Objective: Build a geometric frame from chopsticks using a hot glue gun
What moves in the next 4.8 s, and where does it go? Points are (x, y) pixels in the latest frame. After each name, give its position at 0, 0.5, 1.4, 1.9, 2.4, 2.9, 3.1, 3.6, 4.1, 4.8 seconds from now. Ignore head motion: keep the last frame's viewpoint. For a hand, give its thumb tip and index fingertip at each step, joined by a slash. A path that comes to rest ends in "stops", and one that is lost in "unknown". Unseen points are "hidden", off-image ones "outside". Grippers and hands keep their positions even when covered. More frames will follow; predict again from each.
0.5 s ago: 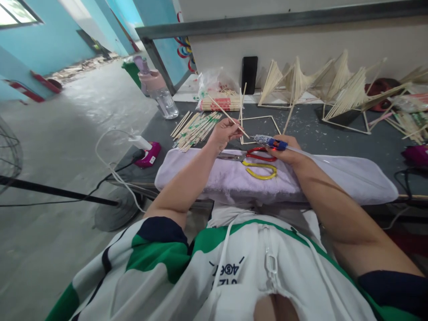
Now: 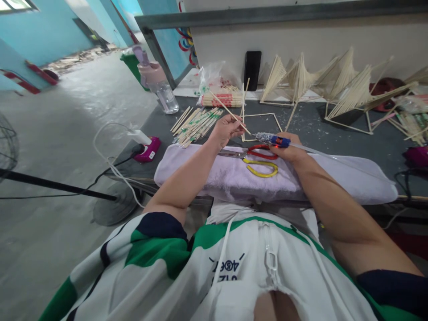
blue hot glue gun: (278, 141) (279, 141) (278, 139) (277, 134) (275, 134) (276, 133) (275, 132) (274, 131) (274, 131) (284, 132)
wooden chopstick: (231, 113) (232, 115) (234, 115) (237, 116) (247, 118) (254, 128) (253, 131) (253, 128) (257, 119) (259, 119)
left hand: (243, 121)/(241, 121) (243, 121)/(240, 121) (242, 120)/(241, 119) (245, 121)/(242, 121) (248, 130)/(252, 128) (249, 136)/(254, 137) (249, 137)/(253, 138) (250, 138)/(252, 137) (249, 135)/(252, 135) (251, 134)/(253, 134)

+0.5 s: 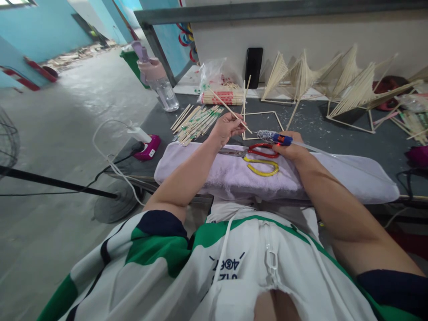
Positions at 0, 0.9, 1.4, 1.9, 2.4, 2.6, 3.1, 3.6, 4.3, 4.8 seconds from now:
blue hot glue gun: (280, 139) (279, 137) (278, 132) (276, 132) (277, 131) (276, 130) (275, 129) (275, 130) (285, 131) (306, 115)
wooden chopstick: (233, 113) (234, 113) (238, 114) (247, 116) (254, 126) (253, 129) (254, 126) (258, 117) (260, 118) (262, 116)
left hand: (243, 119)/(241, 119) (243, 118)/(241, 117) (245, 119)/(243, 119) (249, 128)/(253, 126) (250, 134)/(254, 135) (250, 135)/(253, 137) (250, 136)/(253, 136) (249, 133)/(252, 133) stops
right hand: (274, 147)/(275, 145) (274, 146)/(277, 146) (276, 140)/(276, 141) (275, 140)/(276, 140) (276, 139)/(274, 139) (276, 139)/(273, 138) (273, 138)/(274, 138) (273, 137)/(275, 139) (282, 134)/(283, 135) (292, 120)/(293, 120)

